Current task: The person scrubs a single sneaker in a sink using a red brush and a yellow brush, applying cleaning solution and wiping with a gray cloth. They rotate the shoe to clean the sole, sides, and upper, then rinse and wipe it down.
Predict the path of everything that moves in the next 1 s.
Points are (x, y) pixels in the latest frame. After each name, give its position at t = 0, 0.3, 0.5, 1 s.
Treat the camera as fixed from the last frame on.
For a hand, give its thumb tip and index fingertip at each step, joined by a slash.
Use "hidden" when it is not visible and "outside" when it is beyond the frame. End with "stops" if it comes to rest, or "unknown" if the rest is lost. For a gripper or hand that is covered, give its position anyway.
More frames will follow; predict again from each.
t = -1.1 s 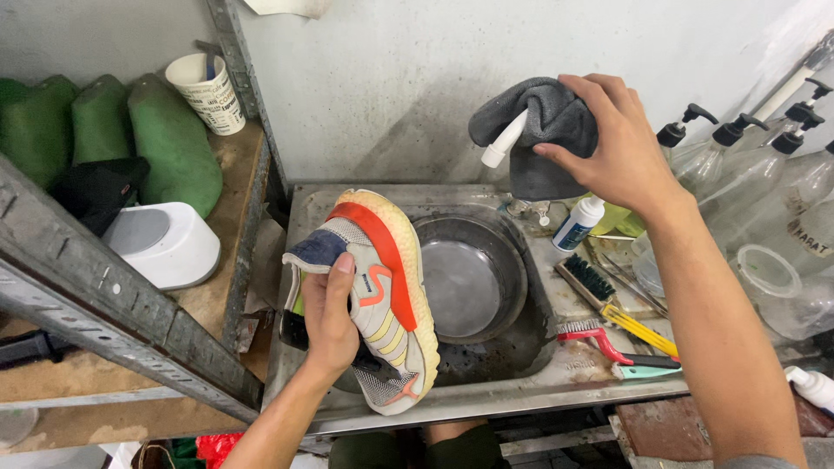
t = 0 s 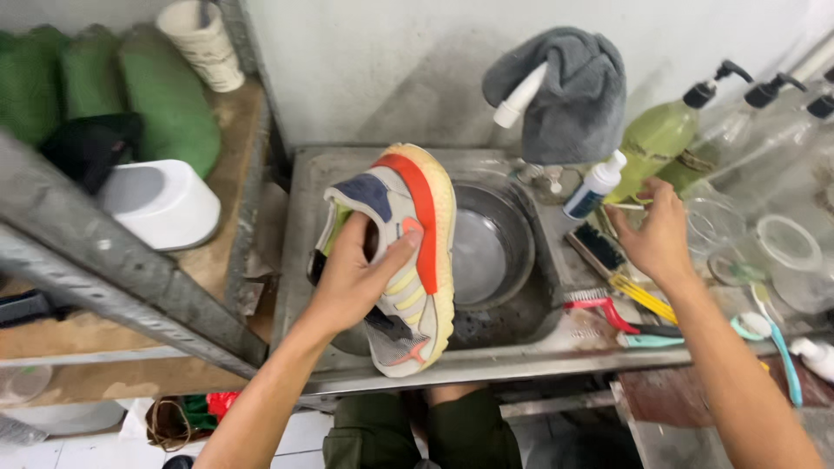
gray and orange sneaker: (397, 258) (434, 255) (458, 260) (457, 264)
left hand: (413, 241)/(409, 221) (443, 238)/(436, 242) (468, 241)/(455, 257) (466, 230)/(440, 258)
right hand: (611, 215)/(646, 190) (642, 313)/(655, 301) (648, 318)/(657, 307) (668, 321)/(666, 309)

